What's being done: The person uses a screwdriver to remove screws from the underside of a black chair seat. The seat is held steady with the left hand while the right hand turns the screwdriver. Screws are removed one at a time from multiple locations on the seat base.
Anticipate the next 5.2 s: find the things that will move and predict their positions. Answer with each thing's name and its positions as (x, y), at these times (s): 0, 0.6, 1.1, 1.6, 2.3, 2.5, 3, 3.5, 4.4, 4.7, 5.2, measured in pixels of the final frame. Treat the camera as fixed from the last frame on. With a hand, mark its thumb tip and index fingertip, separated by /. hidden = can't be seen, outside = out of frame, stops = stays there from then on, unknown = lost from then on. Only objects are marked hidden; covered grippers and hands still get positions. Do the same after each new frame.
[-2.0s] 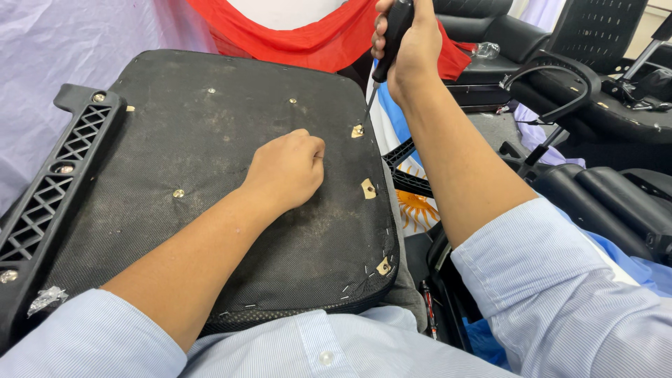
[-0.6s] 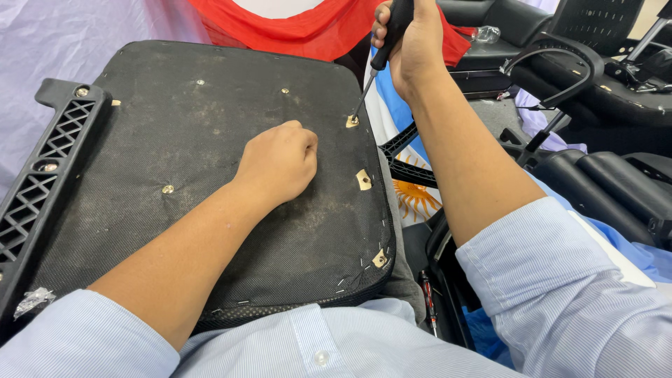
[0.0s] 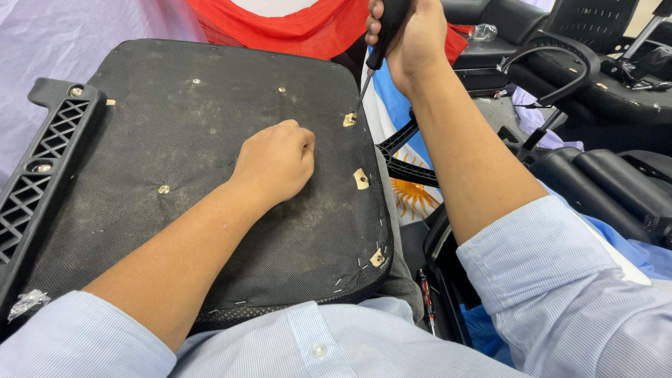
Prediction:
right hand: outside/(388, 2) outside/(385, 8) outside outside/(384, 5) outside outside outside/(395, 4) outside/(374, 1) outside/(390, 5) unknown

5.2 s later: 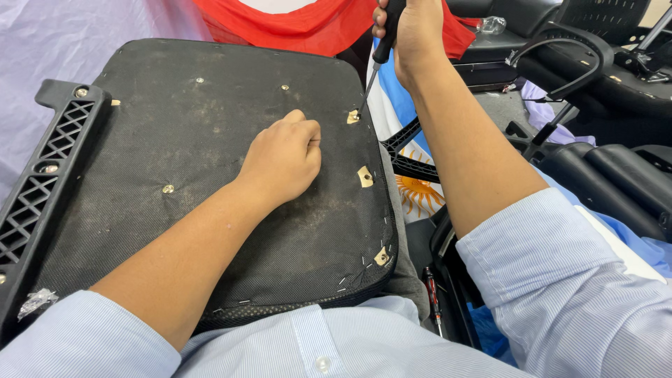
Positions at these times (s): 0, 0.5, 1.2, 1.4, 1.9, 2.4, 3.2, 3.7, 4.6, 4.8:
right hand: outside outside outside/(383, 6) outside outside/(387, 5) outside outside outside outside outside

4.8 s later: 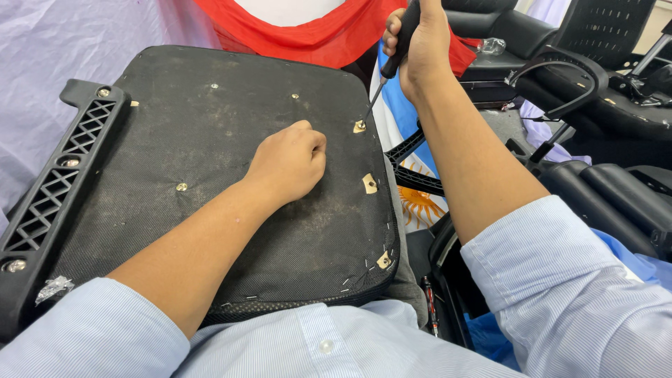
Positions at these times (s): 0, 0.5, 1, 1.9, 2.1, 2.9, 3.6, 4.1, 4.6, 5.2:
right hand: outside/(406, 12) outside/(406, 10) outside/(399, 11) outside/(405, 18) outside/(405, 13) outside/(403, 17) outside/(399, 10) outside/(412, 9) outside/(408, 17) (399, 4)/(392, 25)

